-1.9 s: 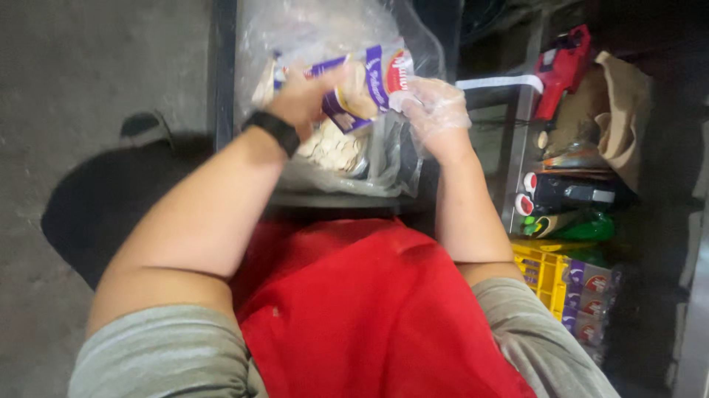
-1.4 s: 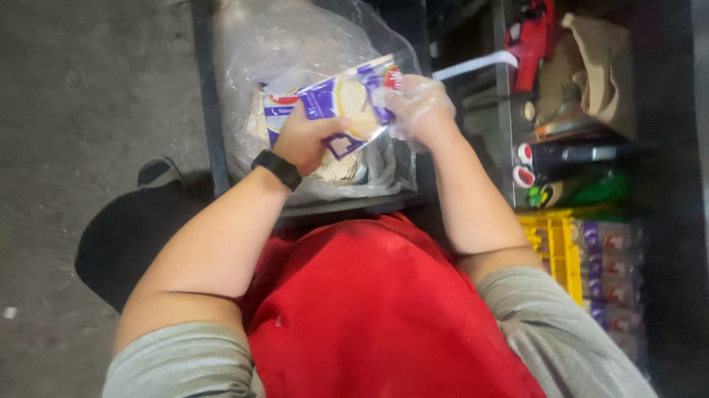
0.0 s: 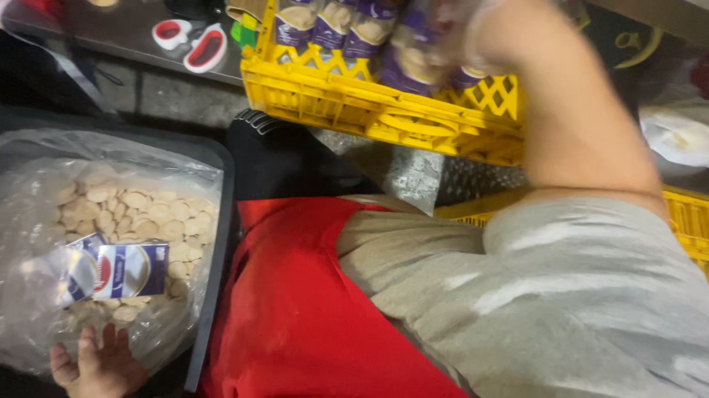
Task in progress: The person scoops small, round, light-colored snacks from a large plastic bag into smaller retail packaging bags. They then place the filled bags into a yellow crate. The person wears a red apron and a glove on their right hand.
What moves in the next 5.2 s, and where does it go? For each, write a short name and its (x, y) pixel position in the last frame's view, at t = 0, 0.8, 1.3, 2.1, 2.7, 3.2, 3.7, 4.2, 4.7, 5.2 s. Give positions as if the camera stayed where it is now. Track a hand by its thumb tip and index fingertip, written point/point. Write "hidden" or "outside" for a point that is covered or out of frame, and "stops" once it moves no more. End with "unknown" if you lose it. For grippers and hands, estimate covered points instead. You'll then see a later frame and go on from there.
purple snack pouch: (421, 50) (441, 57) (441, 57) hidden hidden hidden hidden hidden hidden hidden
purple snack pouch: (128, 271) (128, 271) (128, 271) (128, 271) (128, 271) (128, 273) (108, 288) (68, 294) (28, 307) (48, 302)
left hand: (87, 336)/(49, 342) (92, 343)/(50, 344) (98, 345)/(49, 350) (99, 327)/(48, 337) (53, 341)/outside (107, 317)/(80, 315) (97, 303)/(101, 310) (66, 298)/(82, 299) (22, 313)/(20, 302) (32, 301)/(40, 296)
right hand: (435, 63)/(441, 35) (507, 101)/(504, 80) (466, 84)/(448, 69) (370, 36)/(350, 20) (129, 202)/(108, 177) (100, 272)/(90, 264) (102, 280)/(103, 270) (53, 328)/(49, 322) (20, 298)/(28, 294) (25, 308)/(36, 301)

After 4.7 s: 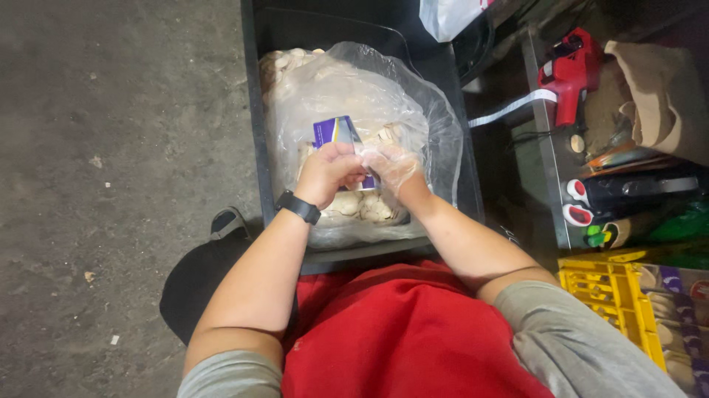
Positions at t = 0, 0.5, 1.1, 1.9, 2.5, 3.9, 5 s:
purple snack pouch: (341, 149) (341, 157) (342, 163) (343, 163) (321, 147) (357, 151) (359, 155)
left hand: (355, 158)/(358, 153) (355, 156)/(354, 157) (353, 156)/(355, 158) (352, 162)/(352, 164) (353, 166)/(351, 166) (336, 154)/(327, 141) (336, 151)/(330, 135)
right hand: (370, 157)/(364, 156) (365, 162)/(358, 160) (364, 164)/(359, 166) (358, 167)/(358, 161) (361, 165)/(356, 173) (389, 150)/(381, 151) (384, 155)/(375, 155)

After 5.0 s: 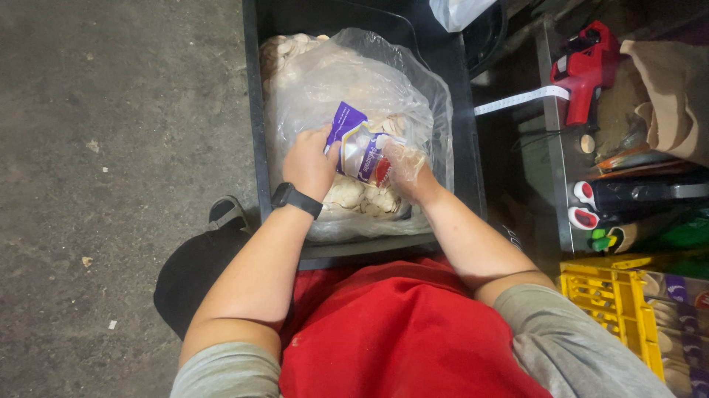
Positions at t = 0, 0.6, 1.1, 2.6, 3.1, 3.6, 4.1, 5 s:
purple snack pouch: (361, 148) (359, 151) (364, 142) (320, 200) (315, 174) (325, 171) (326, 171) (327, 176)
left hand: (338, 144)/(332, 127) (327, 136)/(324, 137) (327, 138)/(329, 140) (302, 190)/(301, 195) (298, 181)/(296, 158) (306, 182)/(306, 160) (307, 182)/(308, 159) (303, 180)/(307, 168)
right hand: (387, 150)/(378, 149) (386, 158)/(380, 152) (402, 129)/(382, 128) (335, 212)/(323, 206) (319, 196)/(324, 190) (303, 195)/(304, 190) (300, 207)/(298, 202) (354, 203)/(349, 199)

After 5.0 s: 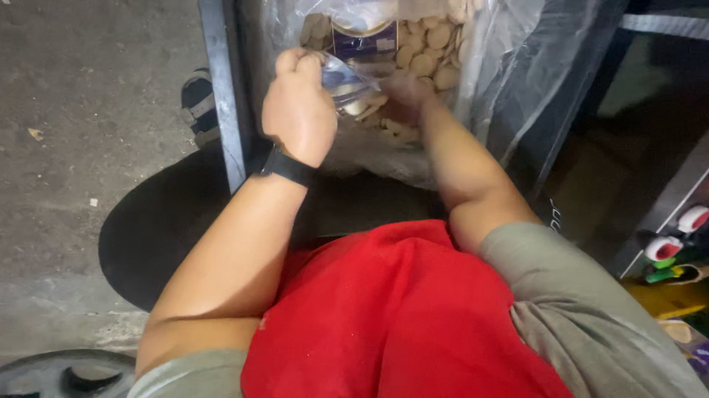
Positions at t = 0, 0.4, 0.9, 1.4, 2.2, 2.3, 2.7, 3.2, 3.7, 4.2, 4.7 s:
purple snack pouch: (347, 85) (347, 71) (360, 76) (368, 71) (367, 79) (365, 79) (359, 79) (356, 89) (358, 87) (367, 87) (388, 77)
handful of round light-colored snacks: hidden (424, 61) (391, 69) (397, 74) (385, 75) (376, 76) hidden hidden hidden hidden hidden
left hand: (311, 85)/(318, 65) (318, 78)/(322, 64) (353, 75)/(361, 61) (362, 67)/(368, 56) (361, 75)/(371, 62) (363, 76)/(373, 63) (337, 85)/(343, 81) (333, 99)/(339, 90) (334, 103)/(338, 88) (342, 93)/(347, 84) (371, 85)/(373, 77)
right hand: (377, 103)/(373, 96) (447, 57)/(428, 20) (392, 90)/(385, 56) (397, 90)/(385, 66) (392, 93)/(377, 60) (394, 90)/(379, 62) (418, 49)/(414, 40) (400, 98)/(383, 77) (383, 98)/(383, 83) (383, 113)/(397, 104) (411, 90)/(418, 56)

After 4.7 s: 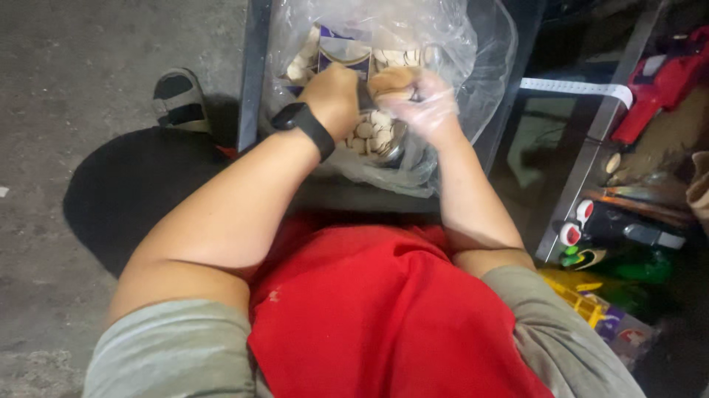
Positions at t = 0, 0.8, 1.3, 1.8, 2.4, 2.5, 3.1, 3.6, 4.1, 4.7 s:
purple snack pouch: (363, 94) (375, 113) (628, 304) (551, 340) outside outside hidden hidden hidden hidden
purple snack pouch: (345, 52) (345, 52) (345, 52) (345, 52) (345, 52) (345, 52) (345, 52) (345, 52) (345, 52) (327, 68)
left hand: (349, 99)/(350, 94) (372, 66)/(378, 55) (303, 61)/(304, 40) (285, 71)/(285, 46) (284, 66)/(276, 54) (284, 68)/(289, 39) (279, 76)/(276, 57) (278, 81)/(270, 57) (292, 72)/(293, 45) (313, 110)/(310, 103)
right hand: (382, 105)/(387, 82) (415, 122)/(410, 116) (650, 364)/(656, 362) (532, 349)/(547, 353) outside outside (566, 348)/(582, 350) (522, 329)/(522, 308) (532, 244)/(536, 227) (341, 73)/(337, 56)

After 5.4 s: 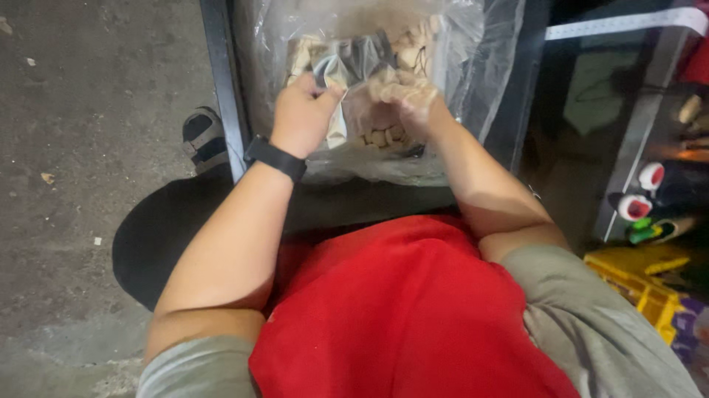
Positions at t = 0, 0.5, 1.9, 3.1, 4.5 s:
purple snack pouch: (350, 64) (353, 68) (364, 87) (364, 102) (378, 88)
left hand: (339, 90)/(325, 95) (358, 74)/(368, 63) (372, 77)/(372, 78) (370, 95)/(367, 95) (335, 92)/(327, 79)
right hand: (383, 91)/(375, 77) (379, 77)/(377, 60) (383, 97)/(379, 77) (378, 105)/(373, 92) (416, 89)/(404, 94)

